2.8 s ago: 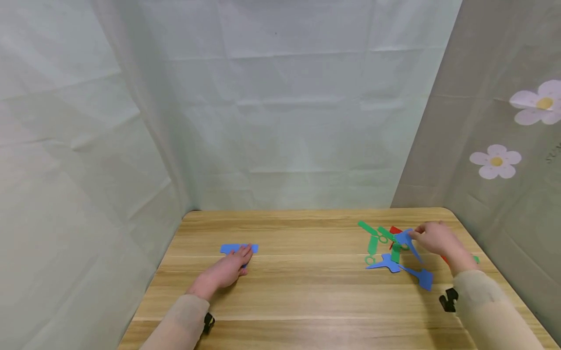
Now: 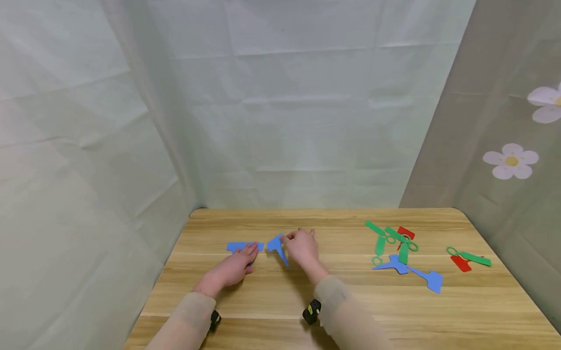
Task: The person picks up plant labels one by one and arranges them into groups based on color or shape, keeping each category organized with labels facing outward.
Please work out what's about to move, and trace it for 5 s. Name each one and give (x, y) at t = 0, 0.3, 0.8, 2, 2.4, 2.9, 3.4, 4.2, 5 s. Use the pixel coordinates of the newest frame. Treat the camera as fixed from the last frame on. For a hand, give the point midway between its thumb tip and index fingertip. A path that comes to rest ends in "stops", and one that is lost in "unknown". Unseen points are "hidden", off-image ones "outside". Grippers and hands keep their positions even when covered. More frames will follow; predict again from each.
right hand: (273, 240) (271, 240) (274, 241) (271, 253) (272, 254) (271, 253) (271, 253) (272, 254) (277, 248)

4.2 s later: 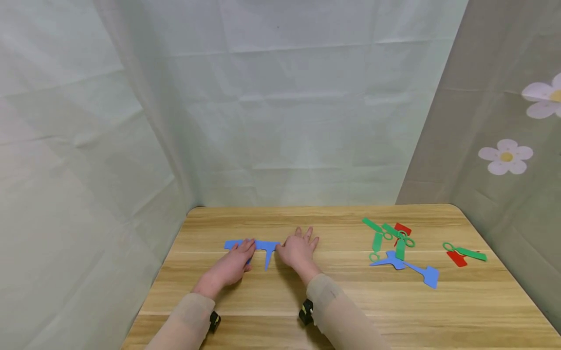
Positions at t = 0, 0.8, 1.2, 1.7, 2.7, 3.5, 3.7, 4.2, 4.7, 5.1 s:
left hand: (242, 256) (247, 254) (259, 255) (262, 258) stops
right hand: (270, 251) (275, 245) (291, 244) (299, 244) (318, 248) (363, 256) (375, 258) (399, 261) (419, 271) (422, 274)

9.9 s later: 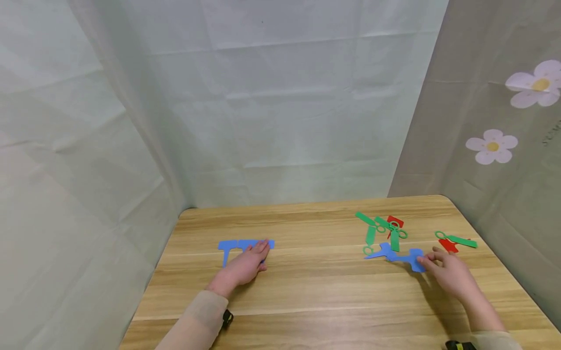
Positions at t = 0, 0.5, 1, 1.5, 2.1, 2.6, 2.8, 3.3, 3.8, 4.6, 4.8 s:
blue T-shaped plant label: (413, 260) (405, 252) (390, 249) (373, 246) (353, 248) (335, 245) (326, 245) (311, 250) (301, 252) (287, 246) (285, 245)
right hand: (412, 260) (408, 249) (392, 243) (375, 244) (355, 248) (336, 242) (328, 241) (312, 246) (301, 244) (285, 238) (284, 237)

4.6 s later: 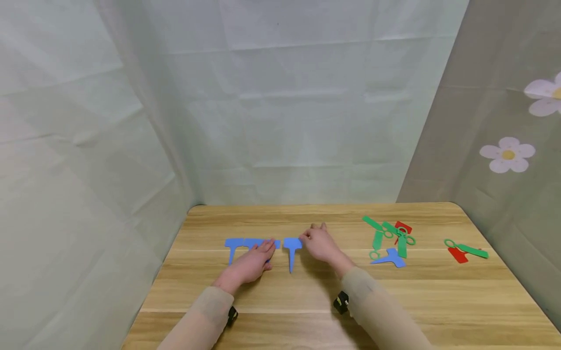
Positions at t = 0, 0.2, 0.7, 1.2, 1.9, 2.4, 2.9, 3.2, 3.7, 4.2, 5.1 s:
right hand: (291, 239) (289, 237) (288, 238) (287, 240) (287, 241) (287, 242) (288, 245) (287, 245) (287, 242) (288, 240) (319, 240)

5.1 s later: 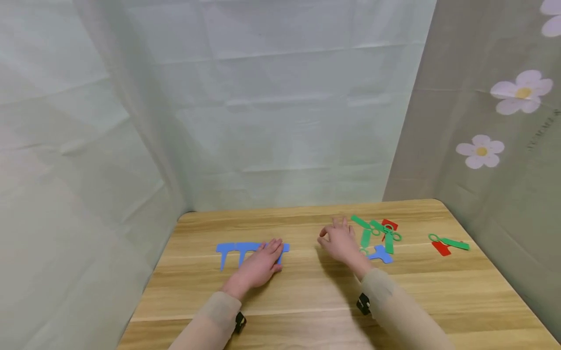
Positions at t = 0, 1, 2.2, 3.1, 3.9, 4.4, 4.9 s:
right hand: (310, 240) (333, 239) (373, 242) (374, 251) stops

